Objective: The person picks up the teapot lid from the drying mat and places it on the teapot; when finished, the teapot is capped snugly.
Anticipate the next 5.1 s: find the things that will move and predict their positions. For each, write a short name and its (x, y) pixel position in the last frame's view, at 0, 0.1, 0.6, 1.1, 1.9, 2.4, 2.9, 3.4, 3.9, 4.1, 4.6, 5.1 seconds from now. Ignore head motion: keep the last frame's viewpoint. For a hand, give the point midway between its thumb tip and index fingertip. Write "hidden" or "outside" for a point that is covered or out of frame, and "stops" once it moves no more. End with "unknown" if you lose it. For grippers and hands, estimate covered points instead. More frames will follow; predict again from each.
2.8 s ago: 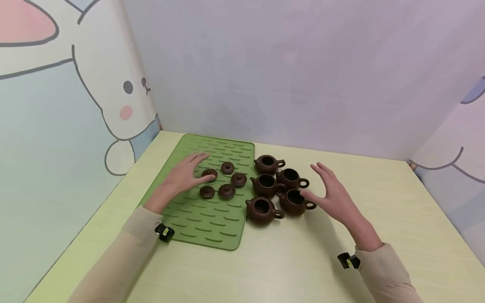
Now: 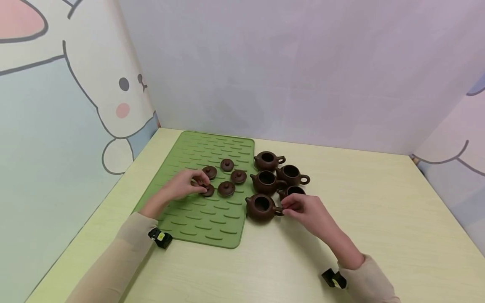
brown clay teapot lid: (207, 190) (207, 190) (211, 189) (221, 187) (242, 189) (256, 196) (262, 202) stops
left hand: (206, 189) (206, 189) (210, 187) (220, 186) (242, 188) (257, 196) (263, 201) (264, 204) (252, 192) (246, 188) (233, 184) (227, 186)
right hand: (284, 212) (284, 213) (284, 214) (283, 212) (284, 211) (283, 212) (284, 213) (285, 211) (299, 198) (303, 196) (310, 195) (308, 198)

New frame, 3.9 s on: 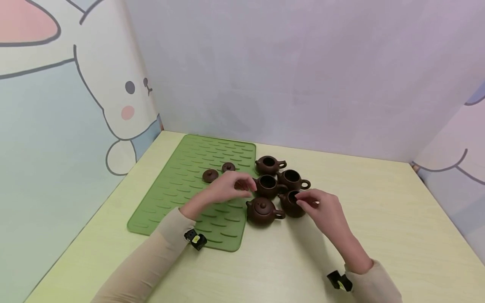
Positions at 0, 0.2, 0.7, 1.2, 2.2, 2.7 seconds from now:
brown clay teapot lid: (228, 192) (228, 192) (228, 192) (227, 193) (235, 188) (251, 183)
left hand: (253, 195) (247, 191) (234, 187) (228, 189) (234, 186) (250, 180)
right hand: (299, 202) (304, 200) (310, 199) (309, 202) stops

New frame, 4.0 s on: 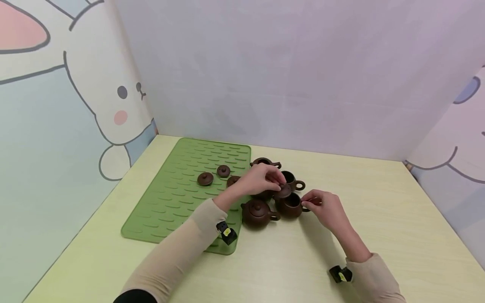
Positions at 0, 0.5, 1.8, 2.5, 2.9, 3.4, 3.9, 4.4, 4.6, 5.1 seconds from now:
brown clay teapot lid: (283, 191) (292, 196) stops
brown clay teapot lid: (205, 178) (205, 178) (205, 178) (205, 178) (205, 178) (205, 178) (205, 179) (206, 179) (210, 176) (228, 173)
left hand: (284, 188) (293, 194) (265, 179) (224, 171) (215, 170) (208, 170) (205, 173) (205, 174) (210, 171) (228, 168)
right hand: (304, 205) (305, 205) (294, 189) (281, 188) stops

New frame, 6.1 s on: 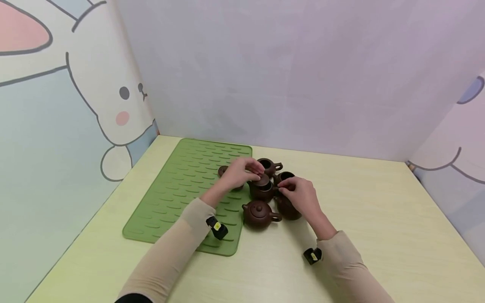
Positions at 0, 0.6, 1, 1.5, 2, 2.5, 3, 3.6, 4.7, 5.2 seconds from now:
brown clay teapot lid: (236, 184) (236, 184) (236, 184) (236, 184) (236, 184) (236, 184) (236, 184) (236, 184) (255, 169) (272, 169)
left hand: (263, 176) (267, 180) (267, 180) (257, 174) (247, 173) (241, 175) (238, 178) (237, 181) (256, 165) (276, 164)
right hand: (280, 189) (281, 189) (288, 184) (298, 181) (302, 180) (305, 180) (303, 183) stops

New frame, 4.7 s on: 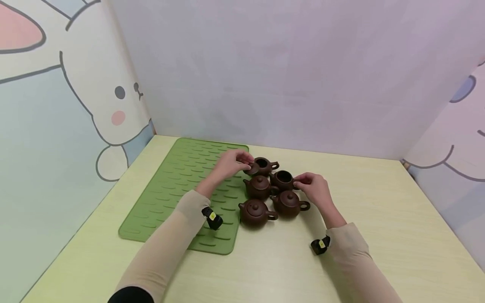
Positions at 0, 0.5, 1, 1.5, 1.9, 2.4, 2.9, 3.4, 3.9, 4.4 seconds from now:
brown clay teapot lid: (252, 168) (269, 168) (283, 173) (285, 178) stops
brown clay teapot lid: (222, 172) (222, 172) (222, 172) (222, 172) (222, 172) (222, 172) (222, 172) (222, 172) (222, 172) (238, 164)
left hand: (252, 164) (272, 163) (286, 170) (289, 175) (280, 167) (255, 161) (232, 162) (221, 168) (221, 170) (238, 161)
right hand: (296, 183) (297, 183) (296, 184) (297, 186) (297, 176) (290, 166) (283, 164) stops

